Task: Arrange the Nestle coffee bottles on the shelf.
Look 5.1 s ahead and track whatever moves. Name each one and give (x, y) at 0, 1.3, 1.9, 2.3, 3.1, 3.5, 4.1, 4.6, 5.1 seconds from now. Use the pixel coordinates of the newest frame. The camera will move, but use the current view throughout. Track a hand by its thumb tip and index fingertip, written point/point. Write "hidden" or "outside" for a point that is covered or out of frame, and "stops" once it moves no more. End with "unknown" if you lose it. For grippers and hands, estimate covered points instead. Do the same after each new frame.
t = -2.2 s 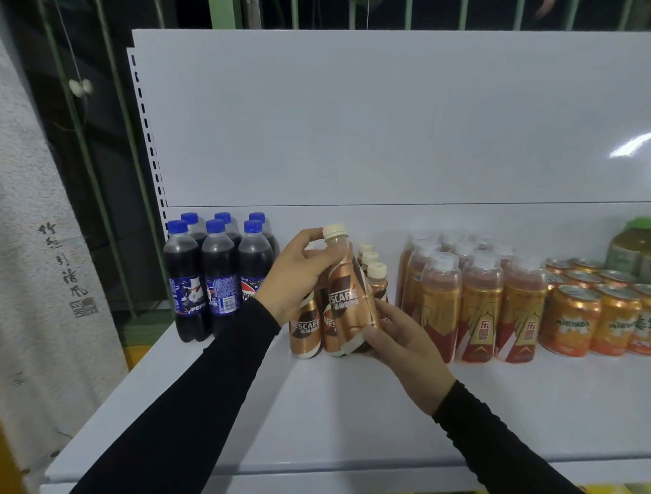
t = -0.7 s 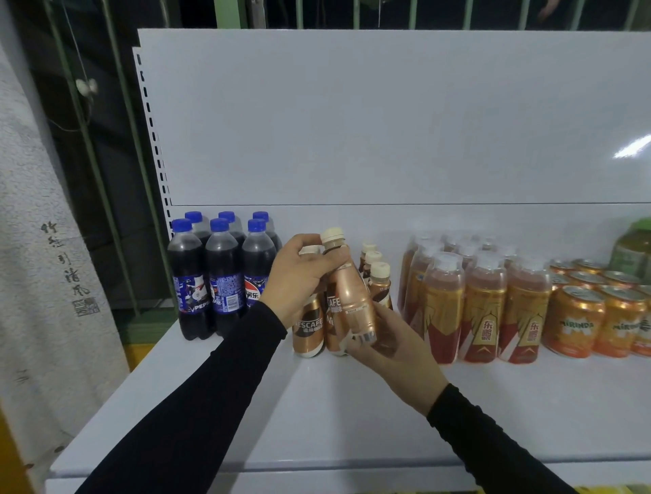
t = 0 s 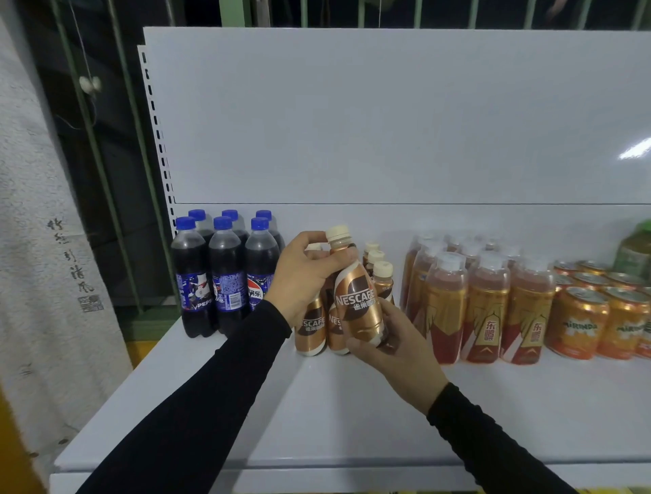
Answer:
Nescafe coffee bottle: (356, 290) (350, 263) (352, 266) (353, 266) (368, 307) (370, 329) (353, 276) (348, 212) (345, 252)
left hand: (353, 252)/(335, 235) (360, 257)/(322, 213) (344, 238)/(348, 245) (345, 237)/(348, 244) (367, 280)/(370, 254) (368, 317)/(374, 287) (356, 228)/(358, 212) (348, 166)/(343, 156) (352, 244)/(347, 231)
right hand: (347, 346)/(358, 303) (350, 316)/(377, 268) (343, 298)/(374, 245) (342, 301)/(372, 246) (358, 355)/(373, 316) (359, 367)/(375, 325) (365, 395)/(370, 350) (363, 406)/(369, 362) (364, 405)/(369, 362)

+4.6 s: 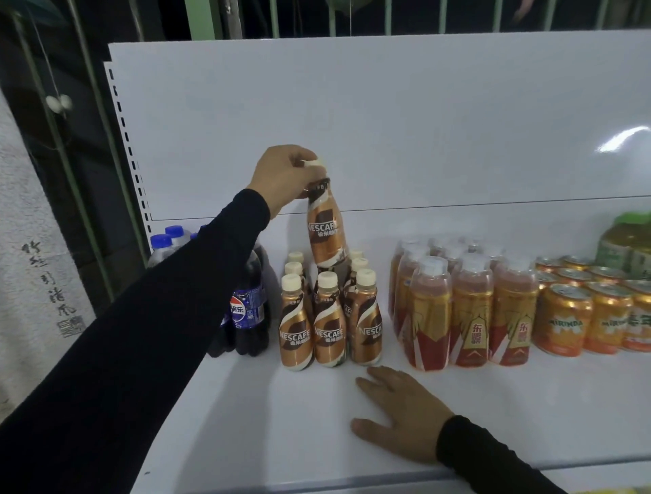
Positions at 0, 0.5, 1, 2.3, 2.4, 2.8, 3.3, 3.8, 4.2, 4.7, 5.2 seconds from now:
Nescafe coffee bottle: (324, 222) (327, 262) (324, 267) stops
Nescafe coffee bottle: (293, 270) hidden hidden (286, 244) (282, 235) (291, 247) (322, 314) (322, 333) (318, 337) (318, 335) (319, 329)
left hand: (323, 175)/(318, 165) (333, 253)/(329, 239) (330, 267)/(327, 258) (287, 203)/(271, 192) (277, 187)/(265, 176) (281, 185)/(274, 180) (315, 248)/(311, 239) (316, 278)/(305, 259) (316, 285)/(307, 266) (319, 291)/(308, 276) (319, 292)/(305, 279)
right hand: (351, 421)/(357, 373) (352, 420)/(357, 373) (351, 421)/(357, 375) (353, 423)/(357, 375) (351, 420)/(357, 373) (353, 365)/(353, 344) (327, 361)/(346, 316) (332, 360)/(331, 338) (335, 368)/(341, 336) (324, 383)/(337, 338) (321, 386)/(330, 341)

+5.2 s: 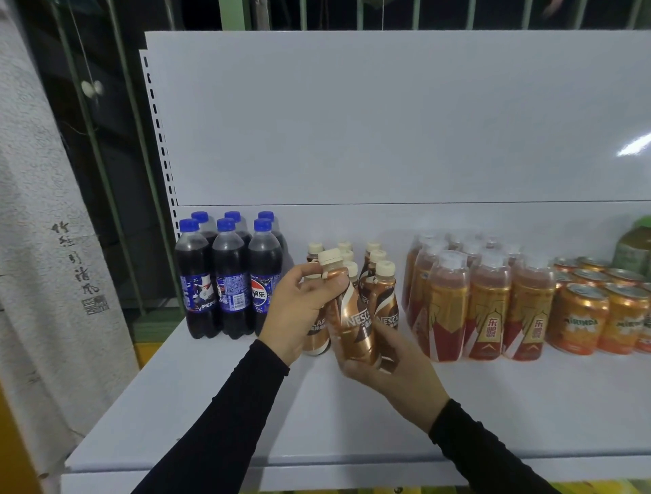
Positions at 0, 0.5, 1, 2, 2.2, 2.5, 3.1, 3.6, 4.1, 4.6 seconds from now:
Nescafe coffee bottle: (349, 312) (346, 311) (343, 311) (335, 277) (340, 276) (344, 273) (337, 267) (349, 297) (365, 332) (351, 316)
left hand: (344, 279)/(330, 266) (342, 275)/(329, 266) (337, 276)/(330, 263) (344, 278)/(311, 238) (337, 259)/(323, 248) (334, 250)/(345, 258) (343, 271)/(321, 230) (340, 258)/(340, 238) (358, 325)/(363, 289) (353, 268)/(353, 254)
right hand: (346, 366)/(351, 327) (345, 361)/(352, 320) (348, 349)/(348, 322) (339, 329)/(356, 275) (333, 320)/(356, 261) (334, 303)/(354, 253) (342, 310)/(356, 265) (344, 347)/(355, 304) (355, 365)/(371, 320) (350, 370)/(351, 328)

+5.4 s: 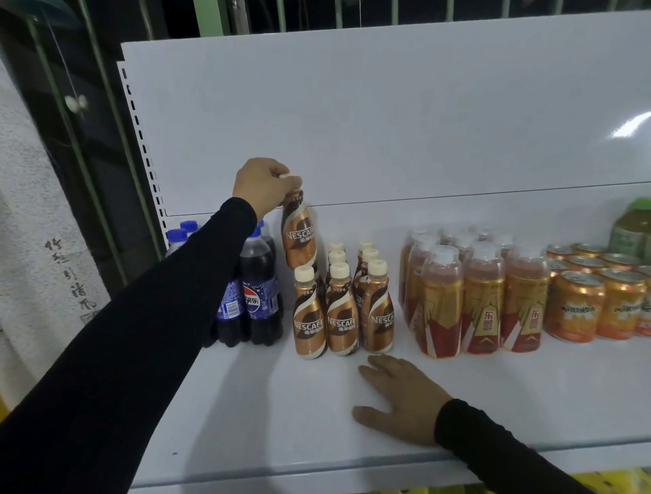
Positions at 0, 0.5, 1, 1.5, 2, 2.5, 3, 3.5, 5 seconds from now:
Nescafe coffee bottle: (298, 229) (308, 259) (309, 258) (305, 263) (305, 263) (305, 263) hidden hidden hidden
Nescafe coffee bottle: (307, 253) (307, 253) (307, 253) (307, 253) (312, 254) (309, 223) (305, 231) (325, 291) (321, 307)
left hand: (296, 184)/(288, 189) (315, 251)/(310, 251) (314, 264)/(307, 259) (318, 240)/(306, 242) (311, 248)/(303, 252) (296, 189)/(290, 198) (293, 168)/(292, 177) (316, 222)/(308, 223) (316, 265)/(322, 271)
right hand: (353, 409)/(360, 363) (352, 408)/(359, 363) (352, 408)/(359, 362) (352, 408)/(360, 363) (353, 407)/(360, 361) (352, 406)/(359, 361) (367, 337)/(364, 319) (328, 348)/(343, 300) (330, 356)/(337, 319)

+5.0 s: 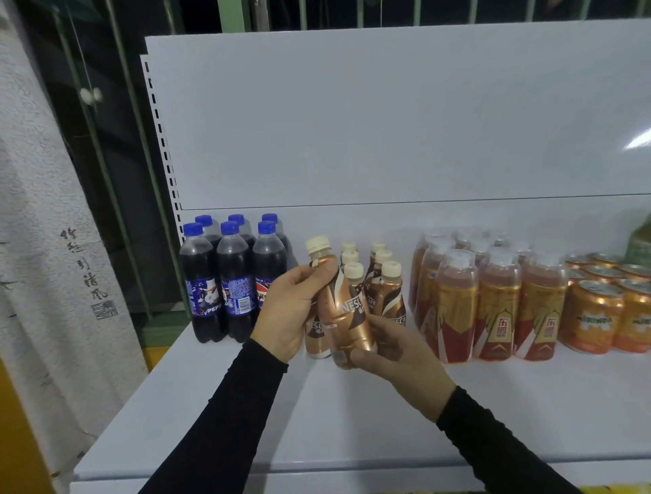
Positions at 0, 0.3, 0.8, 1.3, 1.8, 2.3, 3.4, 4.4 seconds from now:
Nescafe coffee bottle: (341, 306) (340, 310) (346, 305) (346, 306) (344, 307) (348, 292) (354, 268) (365, 303)
left hand: (333, 264)/(339, 270) (334, 271)/(339, 276) (338, 267)/(347, 273) (337, 267)/(343, 273) (342, 268)/(331, 268) (338, 271)/(333, 263) (342, 237)/(348, 244) (361, 279)/(363, 256)
right hand: (345, 355)/(351, 319) (363, 345)/(351, 325) (365, 346)/(350, 324) (361, 349)/(350, 323) (345, 352)/(353, 318) (380, 323)/(364, 304) (339, 299)/(370, 243) (356, 350)/(368, 306)

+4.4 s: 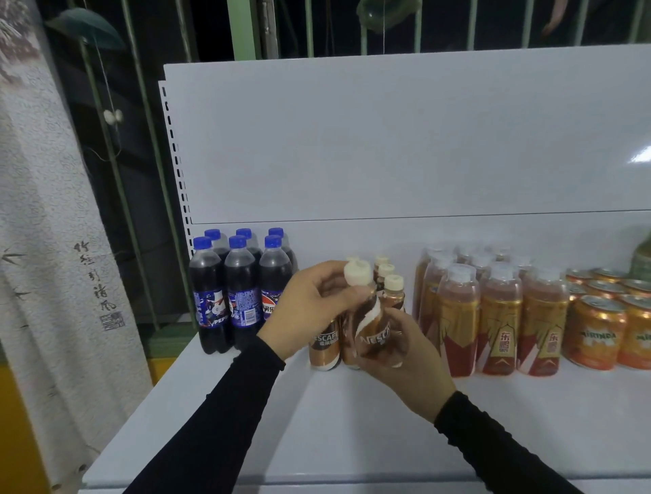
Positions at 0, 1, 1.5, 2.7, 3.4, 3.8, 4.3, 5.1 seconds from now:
Nescafe coffee bottle: (366, 316) (361, 282) (321, 201) (327, 262) (326, 260) (325, 258) (325, 258) hidden
Nescafe coffee bottle: (352, 260) (352, 260) (352, 260) (352, 260) (353, 259) (355, 233) (349, 217) (361, 299)
left hand: (363, 293)/(365, 270) (357, 229)/(355, 216) (321, 163)/(318, 158) (330, 265)/(327, 260) (357, 260)/(349, 260) (355, 204)/(345, 203) (346, 165)/(348, 159) (356, 269)/(360, 262)
right hand: (359, 362)/(370, 319) (361, 327)/(359, 301) (373, 271)/(383, 241) (364, 295)/(379, 261) (372, 281)/(377, 245) (378, 272)/(380, 247) (358, 272)/(375, 238) (360, 336)/(363, 310)

